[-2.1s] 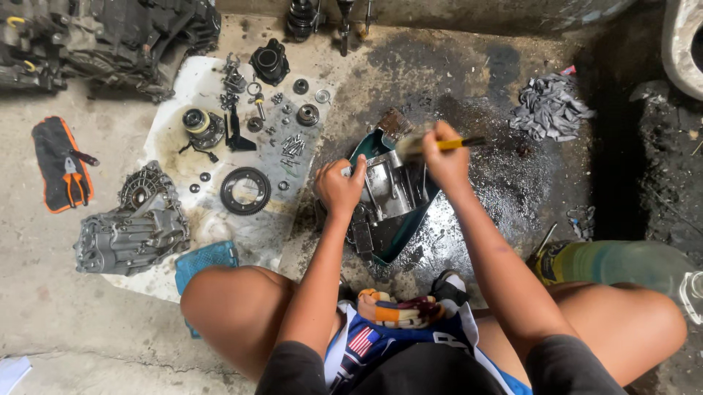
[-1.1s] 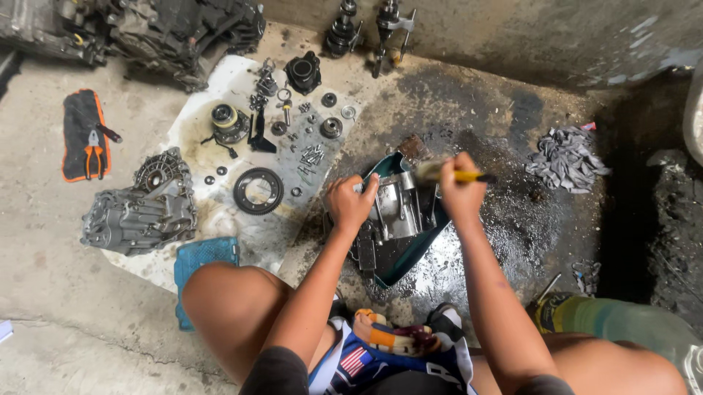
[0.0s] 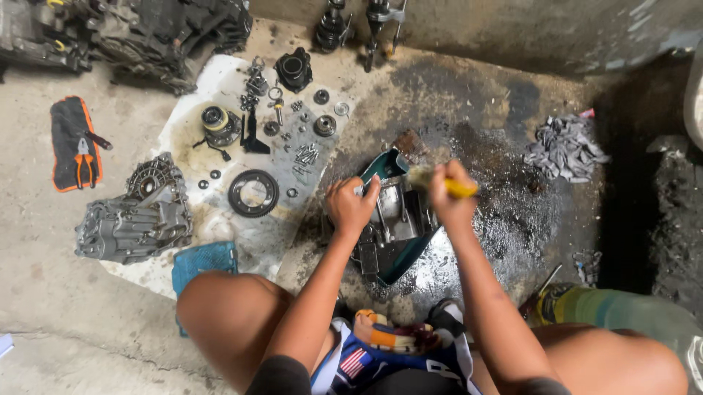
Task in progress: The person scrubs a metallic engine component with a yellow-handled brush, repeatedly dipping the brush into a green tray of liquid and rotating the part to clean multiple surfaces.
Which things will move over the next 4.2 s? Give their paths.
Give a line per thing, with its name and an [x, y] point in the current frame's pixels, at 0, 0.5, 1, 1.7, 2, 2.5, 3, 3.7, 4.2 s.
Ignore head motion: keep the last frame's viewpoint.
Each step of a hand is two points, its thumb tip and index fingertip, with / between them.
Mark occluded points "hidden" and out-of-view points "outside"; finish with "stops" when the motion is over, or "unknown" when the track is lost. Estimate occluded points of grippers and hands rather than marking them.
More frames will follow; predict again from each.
yellow-handled brush: [448, 184] [461, 190] [461, 198] [443, 235] [436, 231] [455, 207] [452, 217] [440, 220] [459, 200]
silver metal engine housing: [394, 214] [392, 212] [389, 211] [386, 215] [386, 212] [395, 217] [392, 207] [381, 206] [393, 206]
left hand: [376, 179]/[362, 189] [372, 179]/[359, 186] [368, 179]/[354, 187] [364, 181]/[350, 188] [366, 178]/[352, 185] [386, 179]/[369, 181] [383, 173]/[367, 177] [368, 171]/[352, 178] [384, 172]/[366, 175]
right hand: [443, 168]/[448, 183] [452, 175]/[454, 189] [448, 182]/[448, 198] [423, 221]/[421, 203] [416, 217]/[416, 201] [437, 202]/[435, 193] [432, 203]/[431, 192] [419, 217]/[419, 200] [436, 191]/[436, 182]

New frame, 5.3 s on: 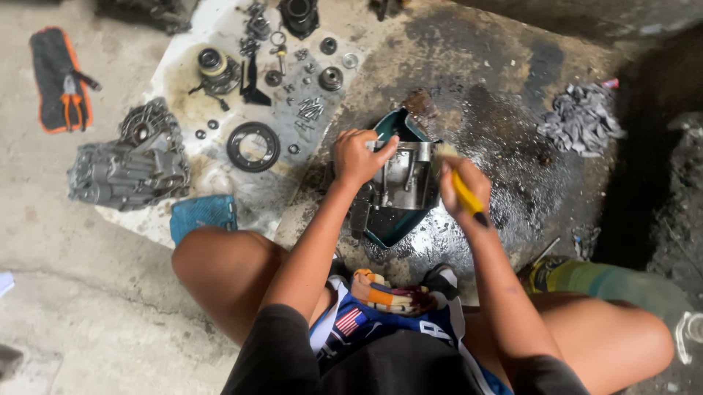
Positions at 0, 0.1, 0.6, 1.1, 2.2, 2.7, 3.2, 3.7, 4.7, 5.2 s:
yellow-handled brush: [460, 187] [463, 195] [460, 195] [468, 180] [457, 191] [481, 194] [477, 186] [482, 194] [440, 182] [437, 156]
left hand: [395, 140]/[374, 142] [394, 141]/[375, 141] [395, 141]/[376, 140] [392, 137]/[373, 138] [390, 138]/[371, 139] [402, 138]/[382, 139] [401, 131]/[380, 136] [411, 135]/[390, 137] [408, 130]/[391, 136] [414, 132]/[397, 140]
right hand: [450, 167]/[448, 163] [444, 174]/[441, 169] [448, 177]/[447, 175] [447, 167]/[446, 166] [441, 172]/[440, 170] [466, 180]/[465, 177] [460, 175]/[461, 173] [468, 173]/[467, 177] [432, 175]/[441, 167] [429, 175]/[441, 150]

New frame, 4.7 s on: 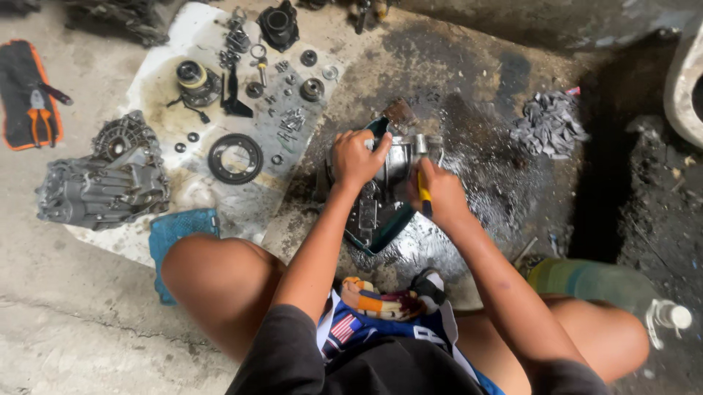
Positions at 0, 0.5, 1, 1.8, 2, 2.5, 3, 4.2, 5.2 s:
yellow-handled brush: [423, 187] [418, 161] [410, 153] [378, 188] [369, 206] [365, 190] [398, 178] [449, 157] [424, 167]
silver metal engine housing: [390, 176] [390, 180] [389, 183] [389, 168] [387, 165] [392, 168] [376, 173] [399, 177] [396, 177]
left hand: [390, 137]/[373, 143] [396, 139]/[380, 147] [397, 142]/[380, 151] [365, 137]/[352, 142] [358, 139]/[346, 145] [361, 146]/[347, 154] [363, 140]/[349, 147] [389, 135]/[381, 149] [388, 139]/[376, 155]
right hand: [415, 179]/[423, 172] [411, 180]/[422, 155] [410, 177]/[419, 158] [391, 194]/[397, 174] [383, 192]/[388, 183] [384, 192]/[389, 184] [388, 177]/[394, 165] [420, 146]/[422, 145] [412, 143]/[417, 143]

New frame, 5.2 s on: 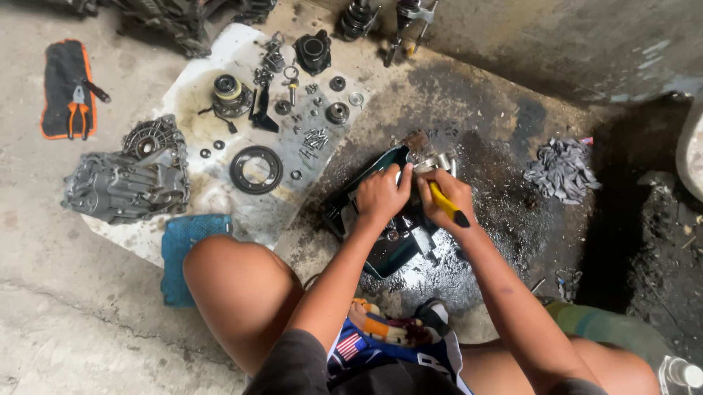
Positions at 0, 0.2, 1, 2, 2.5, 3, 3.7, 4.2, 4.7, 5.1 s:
yellow-handled brush: [440, 199] [443, 198] [446, 178] [411, 204] [412, 204] [428, 196] [424, 198] [441, 186] [493, 206] hidden
silver metal engine housing: [412, 205] [412, 209] [399, 209] [392, 212] [395, 213] [406, 208] [398, 209] [406, 211] [392, 197] [389, 203]
left hand: [409, 168]/[394, 183] [406, 168]/[392, 181] [393, 172]/[379, 184] [380, 178]/[370, 187] [391, 177]/[375, 189] [403, 173]/[388, 186] [395, 171]/[383, 175] [400, 170]/[391, 180] [355, 171]/[350, 179] [343, 186]/[340, 194]
right hand: [431, 174]/[436, 174] [427, 175]/[432, 176] [416, 176]/[416, 177] [401, 195]/[402, 190] [406, 189]/[407, 186] [419, 186]/[423, 185] [415, 185]/[421, 187] [423, 180]/[422, 175] [478, 185]/[478, 189] [389, 228]/[388, 223]

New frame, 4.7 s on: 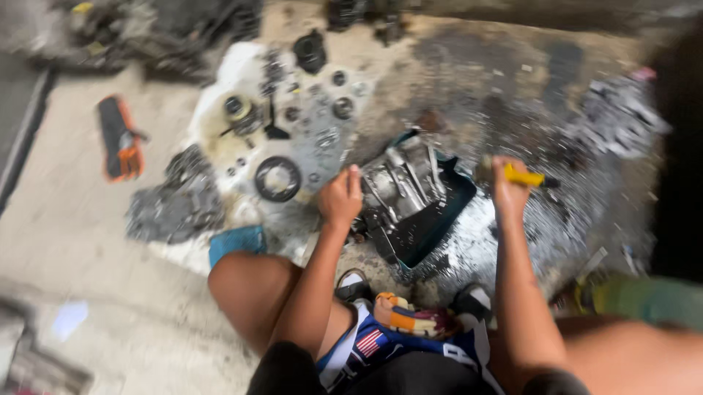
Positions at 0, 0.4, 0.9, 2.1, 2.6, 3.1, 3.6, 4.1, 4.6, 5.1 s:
yellow-handled brush: [516, 177] hidden hidden [414, 158] [430, 171] [414, 148] [419, 146] [427, 173] [423, 185] [426, 157]
silver metal engine housing: [400, 187] [397, 194] [405, 189] [407, 188] [409, 184] [402, 186] [408, 191] [404, 187] [405, 191] [419, 200]
left hand: [356, 168]/[356, 176] [346, 185]/[347, 193] [361, 172]/[357, 186] [380, 144]/[386, 166] [385, 142]/[391, 163] [381, 146]/[388, 161] [391, 151]/[395, 171] [385, 152]/[386, 170] [382, 160]/[384, 177] [402, 167]/[401, 177]
right hand: [495, 158]/[497, 161] [412, 215]/[411, 210] [394, 235]/[399, 226] [397, 158]/[397, 150] [407, 159]/[409, 154] [393, 142]/[404, 148] [399, 140]/[409, 150] [407, 163]/[411, 168] [400, 165]/[408, 176] [412, 156]/[419, 166]

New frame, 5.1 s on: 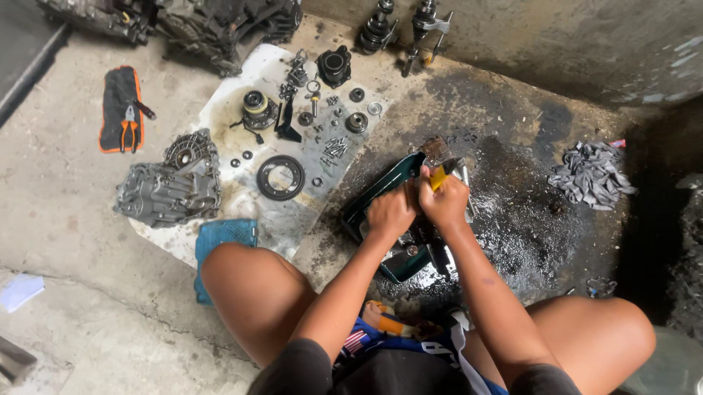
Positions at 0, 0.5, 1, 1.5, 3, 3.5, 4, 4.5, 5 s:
yellow-handled brush: [437, 178] [435, 197] [455, 200] [445, 185] [426, 188] [436, 203] [414, 207] [404, 192] [425, 203]
silver metal engine housing: [422, 217] [413, 210] [428, 214] [420, 213] [406, 212] [410, 205] [409, 198] [409, 218] [402, 210]
left hand: [412, 184]/[407, 193] [398, 180]/[394, 196] [415, 180]/[408, 198] [410, 186]/[403, 193] [394, 181]/[390, 194] [393, 177]/[390, 197] [380, 179]/[377, 193] [390, 192]/[386, 203] [390, 178]/[389, 195]
right hand: [425, 175]/[429, 185] [421, 180]/[421, 186] [435, 181]/[436, 187] [432, 177]/[431, 184] [412, 175]/[416, 190] [420, 186]/[423, 197] [401, 193]/[404, 204] [396, 185]/[401, 192] [411, 184]/[412, 188]

